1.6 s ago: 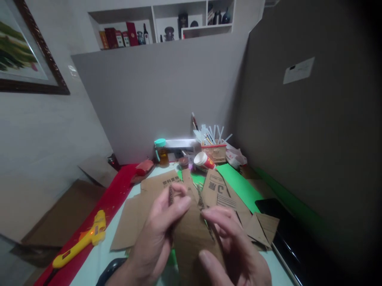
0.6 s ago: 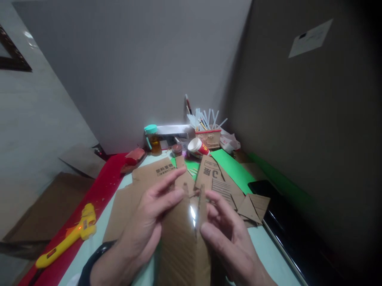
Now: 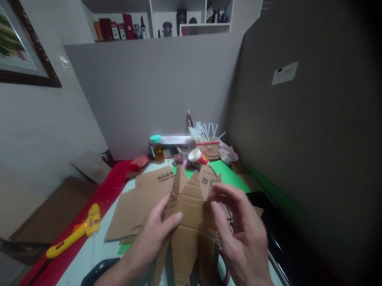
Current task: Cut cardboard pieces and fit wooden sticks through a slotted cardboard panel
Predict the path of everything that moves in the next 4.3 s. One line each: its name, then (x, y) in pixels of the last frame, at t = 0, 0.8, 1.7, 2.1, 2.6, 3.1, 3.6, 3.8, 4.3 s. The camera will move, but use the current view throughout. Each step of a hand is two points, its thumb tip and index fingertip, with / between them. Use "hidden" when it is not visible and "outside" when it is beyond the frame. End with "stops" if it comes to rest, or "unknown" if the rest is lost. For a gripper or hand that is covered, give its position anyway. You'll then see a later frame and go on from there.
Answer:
brown cardboard cutout with pointed flaps: (190, 229) (190, 238) (188, 235) (188, 238) (187, 238) (187, 239) (186, 241) (186, 241) (183, 239)
left hand: (186, 208)/(185, 189) (194, 205)/(199, 198) (186, 203)/(194, 191) (187, 203)/(195, 208) (182, 201)/(187, 211) (183, 203)/(191, 193) (184, 203)/(198, 201) (181, 200)/(192, 199) (175, 195)/(184, 195)
right hand: (212, 204)/(213, 186) (201, 207)/(196, 211) (203, 211)/(191, 194) (200, 213)/(185, 200) (200, 213)/(186, 202) (197, 214)/(185, 202) (194, 213)/(182, 205) (195, 213)/(188, 195) (197, 207)/(187, 204)

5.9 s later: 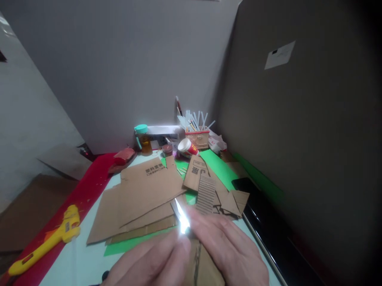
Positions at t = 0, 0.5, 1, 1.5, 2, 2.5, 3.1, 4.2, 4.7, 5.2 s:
brown cardboard cutout with pointed flaps: (200, 266) (176, 242) (160, 225) (151, 199) (190, 188) (182, 221) (185, 236) (181, 234) (183, 244) (188, 239)

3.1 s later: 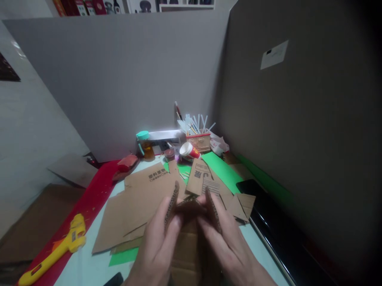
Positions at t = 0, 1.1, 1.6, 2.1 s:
brown cardboard cutout with pointed flaps: (189, 245) (183, 243) (185, 254) (190, 249)
left hand: (181, 211)/(175, 191) (179, 203)/(180, 194) (178, 207)/(185, 212) (188, 228)/(187, 221)
right hand: (201, 213)/(189, 204) (206, 215)/(202, 204) (205, 217)/(196, 211) (207, 229)/(196, 217)

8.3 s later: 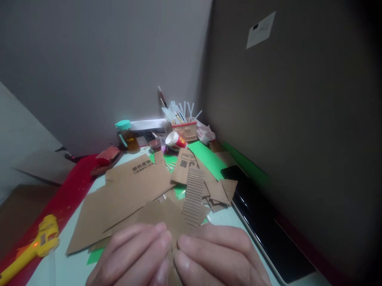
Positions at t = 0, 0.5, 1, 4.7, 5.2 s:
brown cardboard cutout with pointed flaps: (170, 242) (170, 253) (170, 266) (168, 245) (165, 242)

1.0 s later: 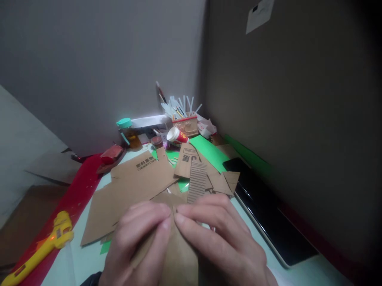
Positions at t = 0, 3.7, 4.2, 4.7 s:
brown cardboard cutout with pointed flaps: (176, 250) (172, 231) (171, 230) (167, 245)
left hand: (155, 226)/(166, 217) (154, 258)/(161, 233) (160, 260)/(153, 236) (153, 255)/(164, 235)

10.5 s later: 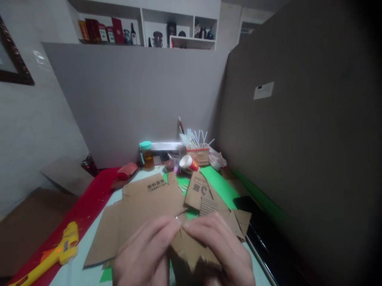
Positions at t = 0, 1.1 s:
brown cardboard cutout with pointed flaps: (190, 254) (157, 234)
left hand: (169, 231)/(187, 235) (158, 195)/(161, 212)
right hand: (197, 245)/(183, 233) (163, 195)/(168, 206)

